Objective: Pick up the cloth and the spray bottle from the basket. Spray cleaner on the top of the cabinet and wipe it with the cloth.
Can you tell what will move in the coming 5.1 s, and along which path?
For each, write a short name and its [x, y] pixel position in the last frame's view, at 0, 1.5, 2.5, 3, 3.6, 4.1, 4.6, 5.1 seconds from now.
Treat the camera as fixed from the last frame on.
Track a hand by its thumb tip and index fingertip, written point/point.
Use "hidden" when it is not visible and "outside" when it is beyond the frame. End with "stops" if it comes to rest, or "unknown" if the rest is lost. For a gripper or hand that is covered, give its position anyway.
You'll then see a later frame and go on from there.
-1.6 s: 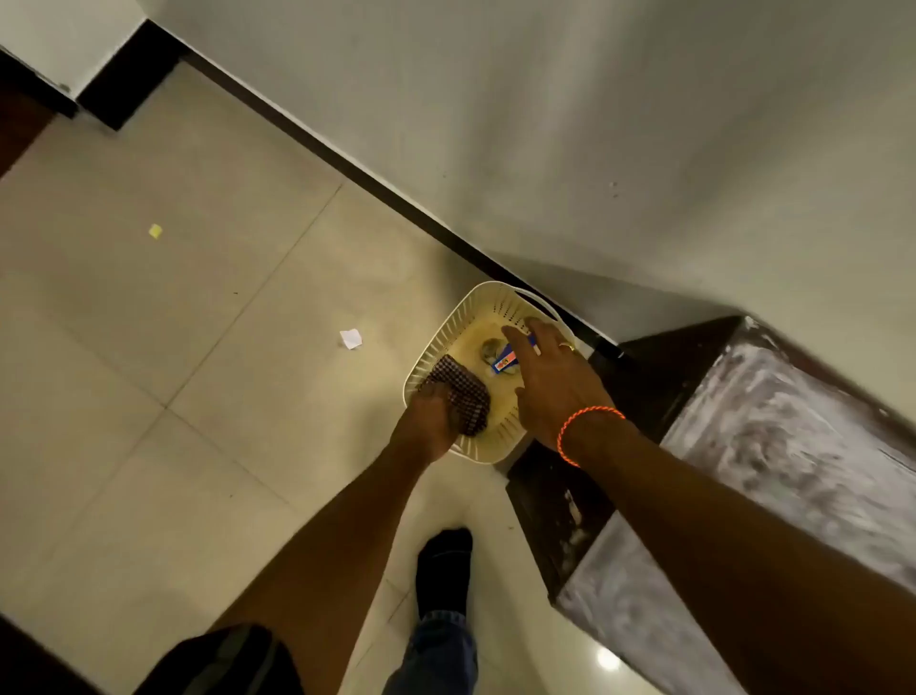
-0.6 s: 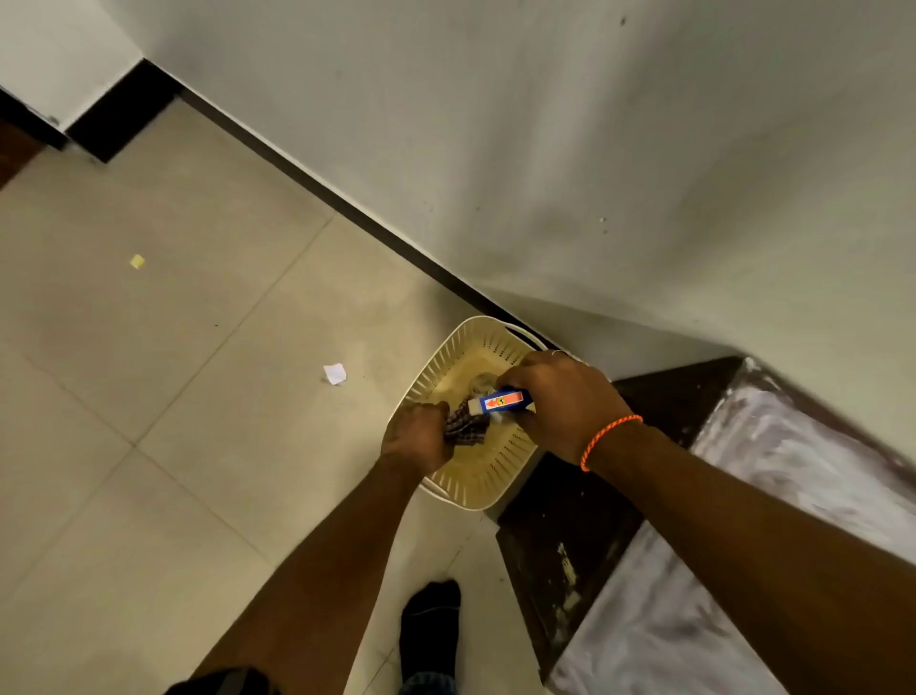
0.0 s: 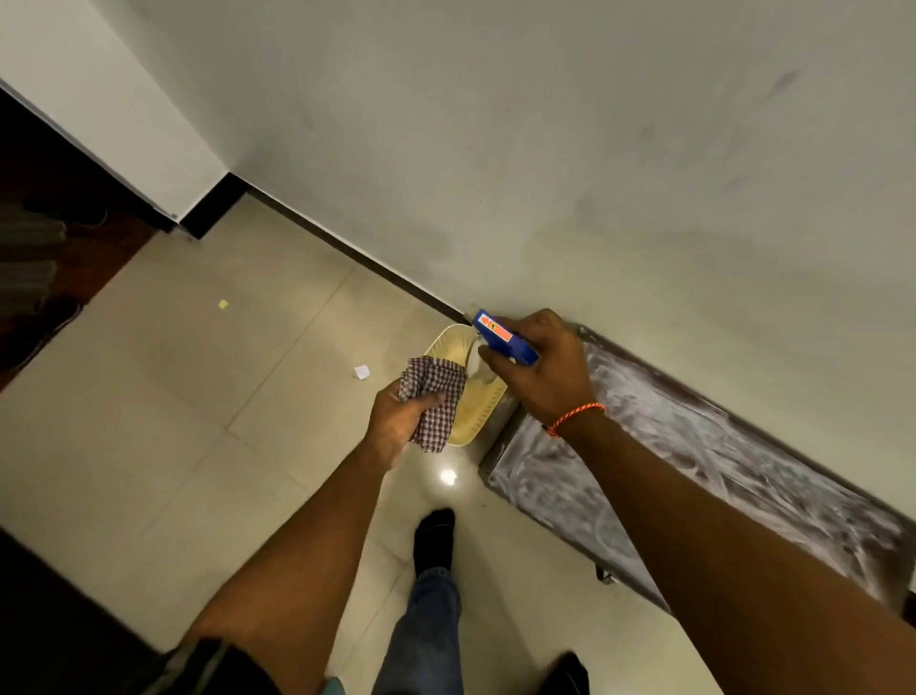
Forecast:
checkered cloth: [434, 398] [458, 513] [460, 483] [477, 465] [482, 467] [495, 439] [565, 483] [541, 494]
clear spray bottle with blue head: [504, 340] [642, 579] [626, 520] [700, 460] [649, 523] [638, 567] [654, 584] [649, 578]
left hand: [444, 398]/[430, 383] [456, 516]/[447, 498] [464, 480]/[459, 466] [480, 465]/[471, 450] [485, 469]/[477, 454] [507, 464]/[504, 447] [572, 487]/[540, 436] [564, 512]/[552, 467]
right hand: [485, 352]/[492, 317] [612, 567]/[607, 583] [601, 500]/[598, 524] [671, 439]/[666, 460] [621, 506]/[620, 530] [610, 551]/[608, 550] [622, 563]/[620, 570] [619, 559]/[614, 571]

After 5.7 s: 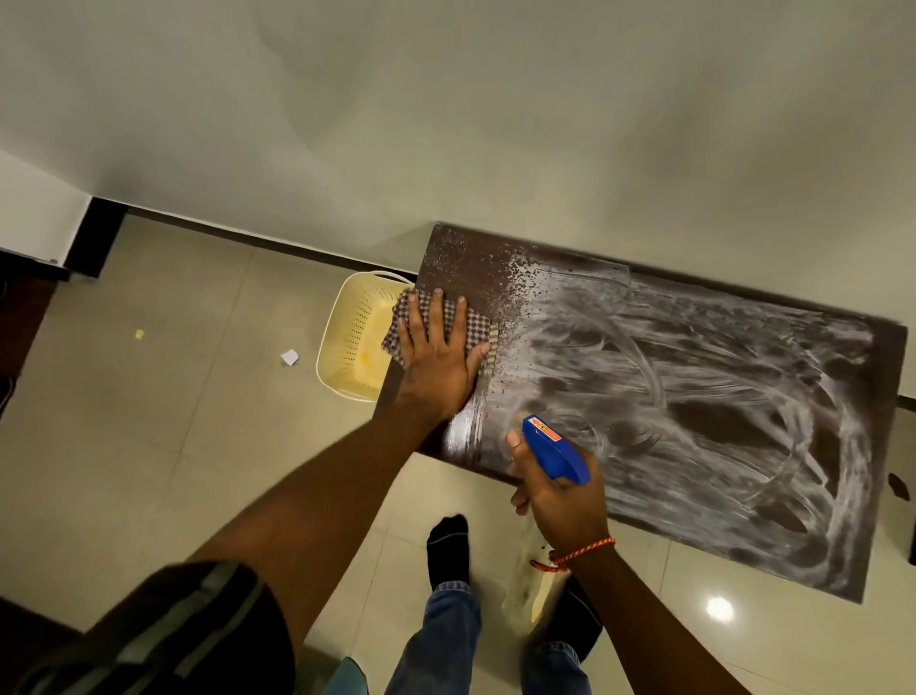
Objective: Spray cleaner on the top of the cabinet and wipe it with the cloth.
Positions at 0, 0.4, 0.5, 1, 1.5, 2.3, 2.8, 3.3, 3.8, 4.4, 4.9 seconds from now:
checkered cloth: [442, 327] [461, 250] [461, 257] [434, 412] [446, 319] [446, 385] [467, 255] [434, 411] [460, 305] [466, 310] [450, 383]
clear spray bottle with blue head: [555, 451] [568, 452] [567, 456] [557, 428] [596, 375] [615, 425] [632, 441] [636, 447] [627, 464] [645, 459] [652, 475]
left hand: [481, 339]/[454, 298] [497, 260]/[462, 233] [496, 271]/[465, 238] [467, 446]/[450, 396] [478, 340]/[465, 293] [475, 429]/[464, 378] [510, 273]/[476, 236] [469, 449]/[442, 407] [503, 315]/[466, 278] [512, 334]/[472, 298] [496, 398]/[456, 363]
right hand: [511, 441]/[515, 462] [521, 440]/[524, 464] [518, 443]/[522, 468] [510, 411]/[511, 432] [544, 364]/[540, 366] [570, 411]/[562, 403] [590, 420]/[584, 427] [592, 421]/[585, 417] [583, 440]/[573, 455] [602, 434]/[590, 450] [608, 451]/[595, 465]

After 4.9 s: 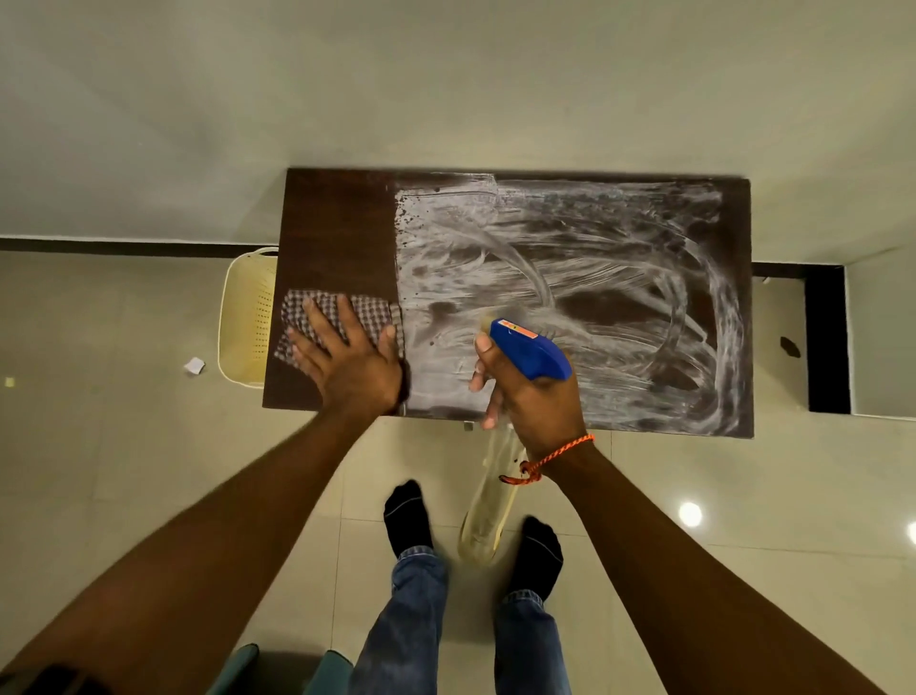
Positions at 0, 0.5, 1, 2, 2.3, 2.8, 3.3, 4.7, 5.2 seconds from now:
checkered cloth: [341, 328] [339, 191] [352, 342] [366, 199] [373, 292] [365, 308] [366, 199] [261, 261] [289, 269]
clear spray bottle with blue head: [530, 351] [545, 350] [539, 336] [559, 338] [563, 340] [563, 343] [569, 301] [578, 337] [584, 408]
left hand: [392, 333]/[345, 309] [389, 184]/[336, 168] [404, 359]/[366, 334] [416, 200]/[366, 173] [424, 311]/[383, 281] [419, 313]/[372, 284] [415, 208]/[373, 171] [218, 247]/[247, 233] [258, 268]/[281, 237]
right hand: [483, 338]/[476, 357] [500, 336]/[492, 348] [495, 321]/[488, 323] [513, 326]/[506, 335] [517, 328]/[510, 330] [519, 331]/[511, 337] [524, 280]/[521, 300] [535, 323]/[537, 350] [542, 394]/[540, 419]

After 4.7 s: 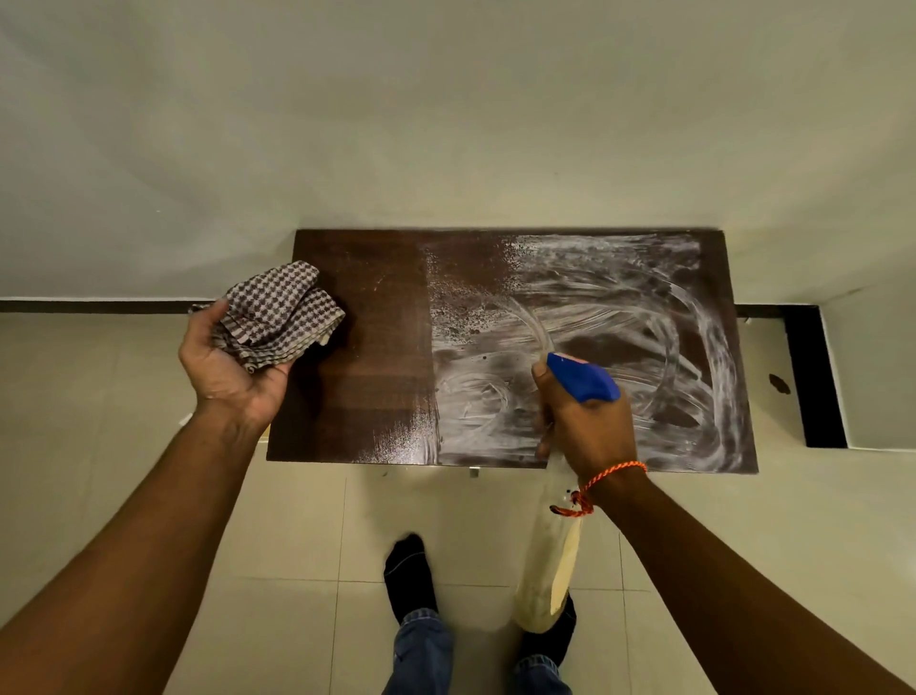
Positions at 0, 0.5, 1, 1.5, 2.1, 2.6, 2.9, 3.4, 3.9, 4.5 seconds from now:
checkered cloth: [272, 315] [299, 322] [302, 323] [295, 315] [349, 289] [409, 264] [453, 270] [385, 269] [412, 267] [446, 285]
clear spray bottle with blue head: [581, 378] [592, 448] [584, 483] [606, 390] [595, 407] [613, 372] [622, 375] [617, 382] [650, 397] [648, 409]
left hand: [233, 304]/[259, 290] [272, 322]/[291, 292] [277, 323]/[293, 291] [281, 322]/[290, 294] [364, 286]/[306, 268] [451, 269]/[400, 233] [469, 285]/[450, 232] [422, 286]/[383, 251] [433, 281]/[401, 242] [475, 303]/[440, 261]
right hand: [540, 366]/[542, 392] [550, 437]/[548, 462] [543, 474]/[540, 496] [562, 378]/[559, 393] [553, 398]/[546, 406] [571, 359]/[561, 373] [580, 362]/[570, 381] [576, 368]/[567, 379] [604, 384]/[595, 411] [604, 394]/[592, 415]

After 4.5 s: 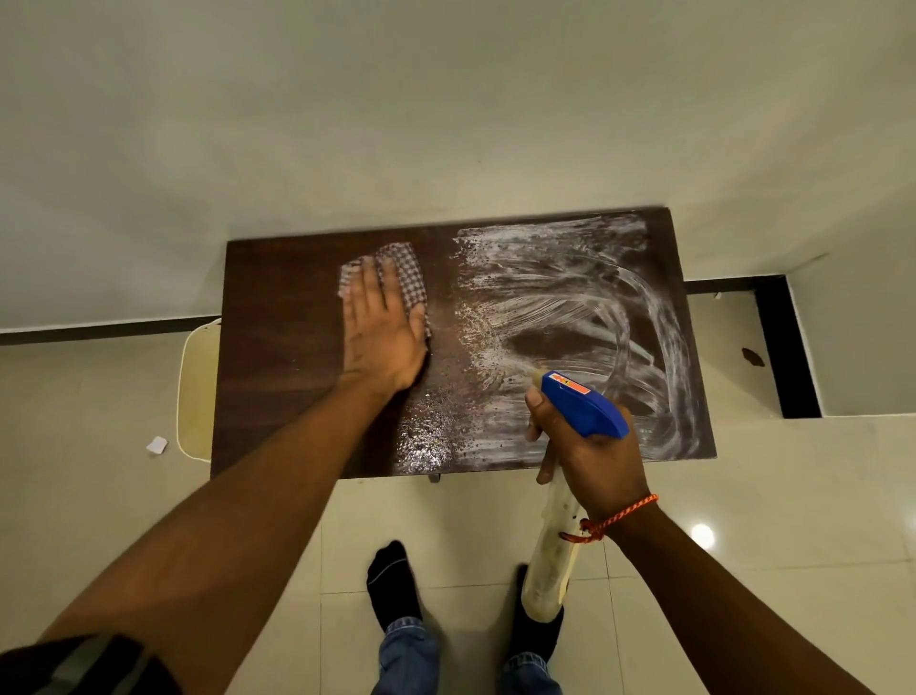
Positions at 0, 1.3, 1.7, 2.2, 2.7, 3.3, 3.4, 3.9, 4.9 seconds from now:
checkered cloth: [385, 288] [367, 363] [316, 393] [328, 418] [386, 358] [264, 330] [275, 327] [418, 407] [338, 258]
clear spray bottle with blue head: [582, 406] [597, 431] [579, 433] [569, 433] [563, 423] [583, 419] [581, 418] [595, 420] [592, 393]
left hand: [416, 304]/[378, 264] [377, 384]/[345, 341] [359, 415]/[318, 377] [350, 439]/[314, 394] [421, 386]/[388, 339] [293, 347]/[254, 314] [307, 340]/[265, 309] [429, 431]/[398, 383] [378, 271]/[340, 241]
right hand: [535, 394]/[529, 416] [545, 418]/[538, 436] [531, 420]/[522, 419] [522, 422]/[516, 436] [515, 414]/[509, 422] [535, 407]/[529, 419] [534, 406]/[526, 419] [548, 408]/[541, 434] [547, 382]/[538, 396]

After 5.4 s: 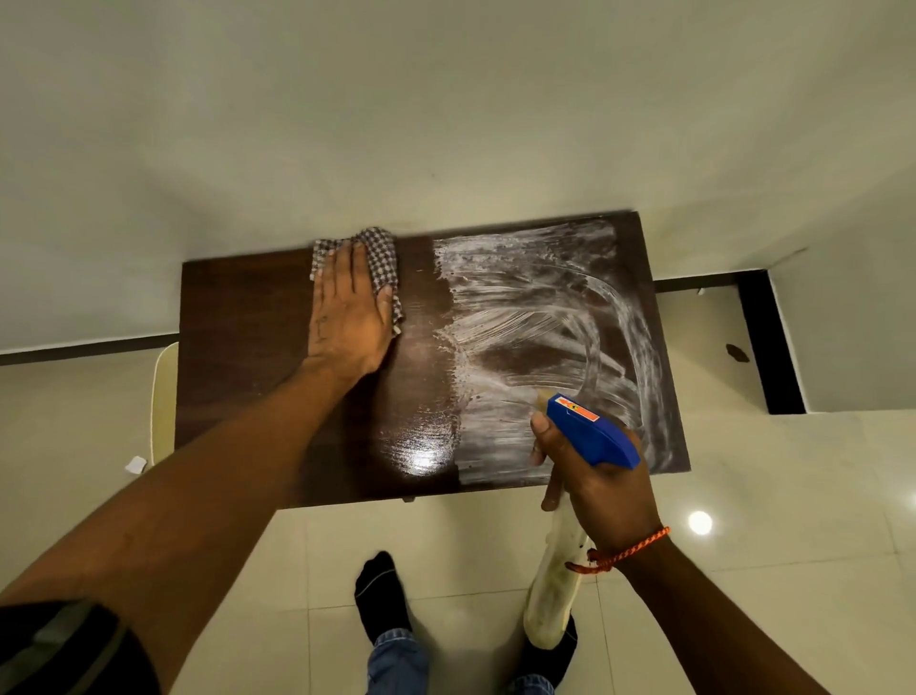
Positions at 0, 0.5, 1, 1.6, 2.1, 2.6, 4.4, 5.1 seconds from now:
checkered cloth: [358, 272] [407, 394] [373, 290] [387, 335] [205, 346] [399, 320] [304, 551] [363, 506]
clear spray bottle with blue head: [591, 433] [613, 466] [601, 478] [589, 458] [544, 447] [581, 474] [636, 368] [626, 538]
left hand: [381, 289]/[351, 251] [414, 437]/[398, 384] [398, 310]/[371, 269] [406, 361]/[386, 315] [232, 363]/[207, 330] [418, 336]/[397, 295] [161, 569]/[310, 480] [316, 517]/[356, 480]
right hand: [541, 422]/[534, 440] [560, 452]/[548, 457] [552, 465]/[546, 440] [539, 444]/[531, 465] [494, 440]/[492, 468] [534, 465]/[526, 488] [587, 351]/[588, 367] [582, 521]/[582, 549]

